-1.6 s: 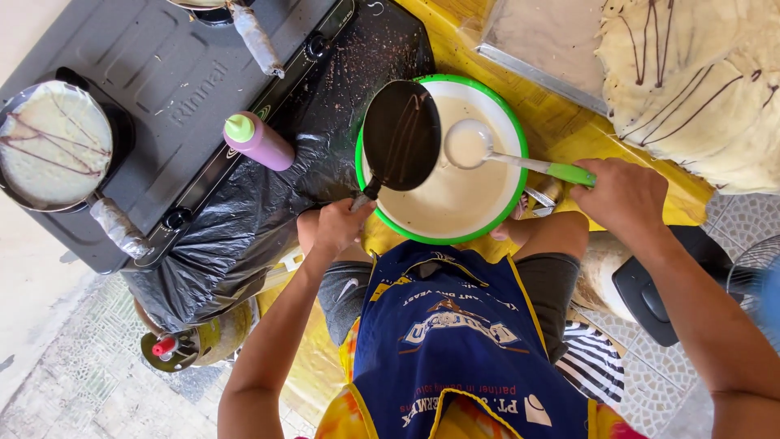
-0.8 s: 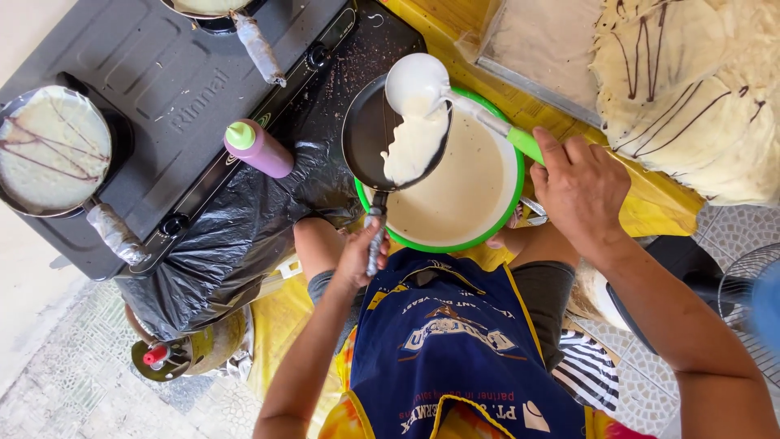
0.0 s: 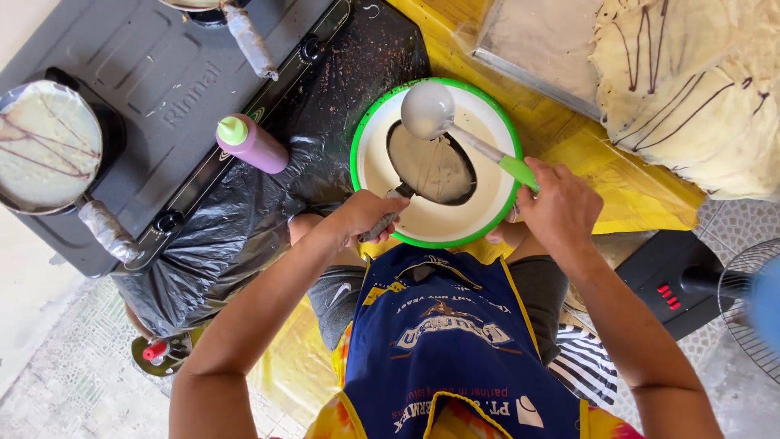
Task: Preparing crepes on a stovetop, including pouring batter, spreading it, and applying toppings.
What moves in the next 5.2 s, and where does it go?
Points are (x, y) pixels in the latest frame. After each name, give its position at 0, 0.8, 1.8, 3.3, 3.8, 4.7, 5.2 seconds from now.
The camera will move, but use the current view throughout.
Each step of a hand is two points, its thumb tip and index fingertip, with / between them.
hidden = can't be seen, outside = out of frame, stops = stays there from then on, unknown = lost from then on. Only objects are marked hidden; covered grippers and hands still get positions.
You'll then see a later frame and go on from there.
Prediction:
small black frying pan with wrapped handle: (431, 162) (477, 147) (415, 128) (416, 139) outside outside outside
small black frying pan with wrapped handle: (201, 4) (201, 4) (201, 4) outside outside (676, 36) outside
ladle with green handle: (478, 144) (514, 119) (505, 190) hidden (496, 236) stops
crepe with chocolate zigzag: outside outside outside outside outside (566, 12) (642, 60)
crepe with chocolate zigzag: hidden hidden hidden (416, 139) outside outside outside
left hand: (408, 205)/(397, 222) (418, 238)/(417, 250) (361, 214)/(339, 215) (399, 220)/(399, 234) (251, 30)/(263, 49) (408, 200)/(393, 230) (470, 201)/(455, 186)
right hand: (528, 188)/(530, 162) (566, 180)/(573, 151) (540, 225)/(545, 207) (236, 22)/(256, 43) outside (678, 163)/(710, 123) (595, 137)/(622, 117)

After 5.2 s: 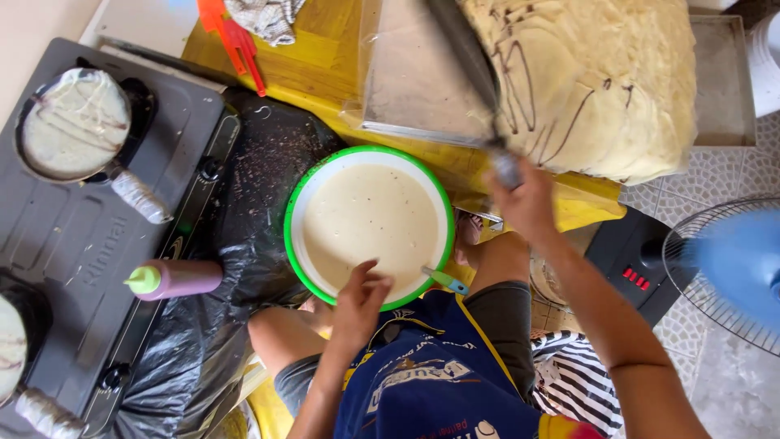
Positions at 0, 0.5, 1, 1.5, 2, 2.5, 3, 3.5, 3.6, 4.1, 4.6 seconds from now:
small black frying pan with wrapped handle: (463, 51) (4, 383) (110, 351) (279, 250) (151, 311) outside (252, 301) (298, 276) (286, 272) outside (211, 310)
purple squeeze bottle with green cap: (175, 278) (175, 278) (175, 278) (175, 278) (175, 275) (175, 272) (322, 271) (398, 261) (393, 270) (207, 261) (187, 271)
left hand: (387, 279)/(375, 263) (240, 394)/(234, 380) (240, 425)/outside (327, 362)/(315, 373) (254, 411)/(269, 405) outside (307, 364)/(320, 378) (336, 341)/(347, 358) (328, 342)/(342, 358) outside (282, 400)/(290, 411)
right hand: (486, 180)/(501, 157) (240, 300)/(245, 304) (88, 365)/(87, 354) (482, 312)/(503, 329) (519, 264)/(529, 259) (169, 305)/(182, 247) (326, 298)/(316, 253) (392, 296)/(394, 246) (382, 300)/(390, 252) (199, 300)/(201, 247) (362, 281)/(366, 276)

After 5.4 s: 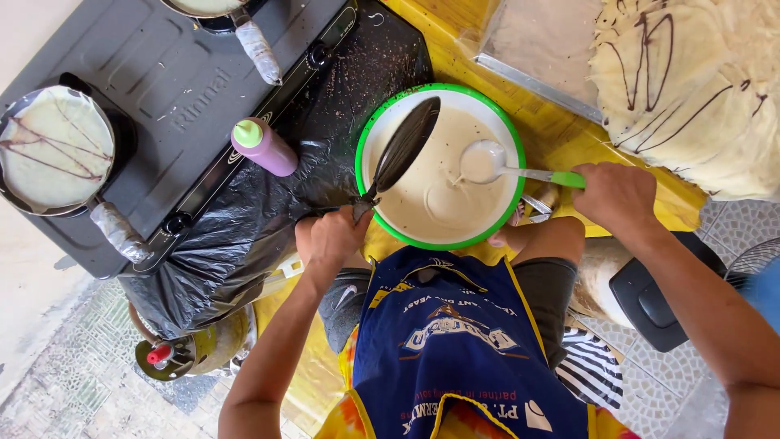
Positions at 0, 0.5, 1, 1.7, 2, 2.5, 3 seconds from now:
small black frying pan with wrapped handle: (406, 144) (412, 137) (406, 125) (453, 155) (460, 147) (419, 136) (433, 160)
ladle with green handle: (530, 174) (489, 151) (485, 128) (489, 146) (519, 127) (519, 174) (491, 222)
left hand: (372, 211)/(351, 224) (384, 198)/(383, 223) (395, 216)/(406, 234) (420, 208)/(413, 232) (418, 220)/(413, 242) (378, 213)/(353, 224) (379, 220)/(362, 227)
right hand: (575, 190)/(577, 177) (551, 188)/(541, 164) (557, 176)/(542, 147) (537, 191)/(537, 164) (560, 187)/(566, 155) (560, 210)/(559, 192) (499, 238)/(512, 232)

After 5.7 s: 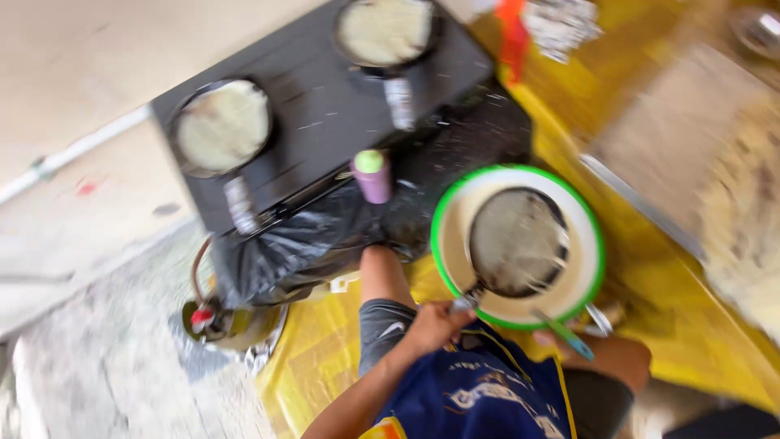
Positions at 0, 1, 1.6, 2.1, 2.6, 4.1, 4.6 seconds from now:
small black frying pan with wrapped handle: (518, 241) (266, 122) (229, 126) (209, 128) stops
small black frying pan with wrapped handle: (221, 127) (244, 39) (601, 170) outside outside (482, 254) (472, 220)
purple squeeze bottle with green cap: (372, 176) (372, 176) (372, 176) (372, 176) (372, 176) (519, 243) (564, 260)
crepe with chocolate zigzag: (223, 127) (251, 38) (590, 174) (701, 155) outside stops
left hand: (473, 315)/(461, 328) (287, 203)/(299, 220) unknown
right hand: (673, 395)/(624, 356) (324, 141)/(299, 154) (607, 288)/(579, 281) outside outside (520, 274)/(536, 236) (540, 265)/(571, 244)

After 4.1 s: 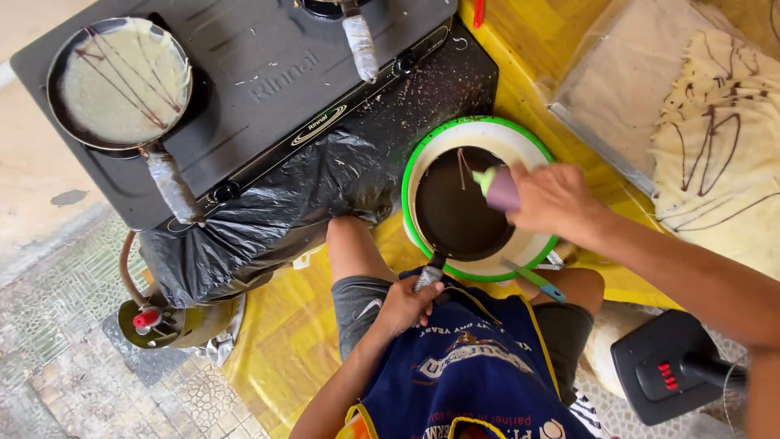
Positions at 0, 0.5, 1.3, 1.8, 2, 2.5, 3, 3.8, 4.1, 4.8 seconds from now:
small black frying pan with wrapped handle: (467, 204) (458, 169) (317, 157) (444, 169) (452, 162) (480, 170) (461, 152) (505, 182) (513, 183) (535, 189)
ladle with green handle: (533, 279) (533, 279) (536, 252) (538, 235) (580, 214) (576, 213) (587, 162) (569, 179) (569, 180) (604, 183)
purple squeeze bottle with green cap: (506, 189) (559, 201) (406, 155) (330, 132) stops
left hand: (441, 284)/(433, 296) (434, 267)/(421, 282) (353, 281)/(348, 292) (417, 248)/(400, 264) (415, 234)/(393, 246) (437, 223)/(421, 241) (425, 215)/(420, 238) (463, 219)/(449, 242) (464, 235)/(445, 251) (465, 255)/(449, 269)
right hand: (509, 221)/(520, 180) (535, 209)/(561, 184) (404, 193)/(414, 189) (551, 249)/(553, 251) (609, 243)/(610, 243) (602, 248)/(614, 222) (621, 212)/(622, 191) (596, 233)/(605, 208) (587, 227)/(599, 207) (628, 238)/(646, 219)

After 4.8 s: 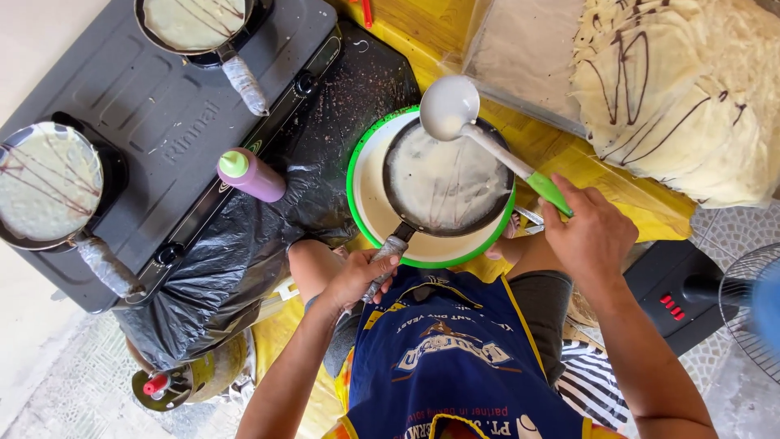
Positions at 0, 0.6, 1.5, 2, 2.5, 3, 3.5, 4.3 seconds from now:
small black frying pan with wrapped handle: (194, 16) (194, 16) (194, 16) (194, 16) (194, 16) outside (486, 56) (651, 81)
small black frying pan with wrapped handle: (448, 176) (423, 167) (431, 164) (433, 168) (405, 166) (341, 74) (203, 6) (200, 4)
ladle with green handle: (500, 154) (503, 162) (483, 238) (483, 244) (498, 251) stops
crepe with chocolate zigzag: (194, 16) (194, 16) (194, 16) (194, 16) (194, 16) outside (482, 54) hidden
left hand: (398, 258)/(391, 274) (390, 249)/(380, 263) (364, 237)/(340, 237) (373, 241)/(355, 240) (377, 237)/(358, 243) (337, 166)/(342, 183) (239, 62)/(259, 79) (377, 211)/(415, 229)
right hand: (545, 198)/(556, 176) (546, 211)/(559, 188) (493, 272)/(498, 237) (485, 252)/(491, 238) (325, 116)/(322, 94) (232, 16)/(222, 32) (555, 177)/(520, 159) (659, 193)/(701, 153)

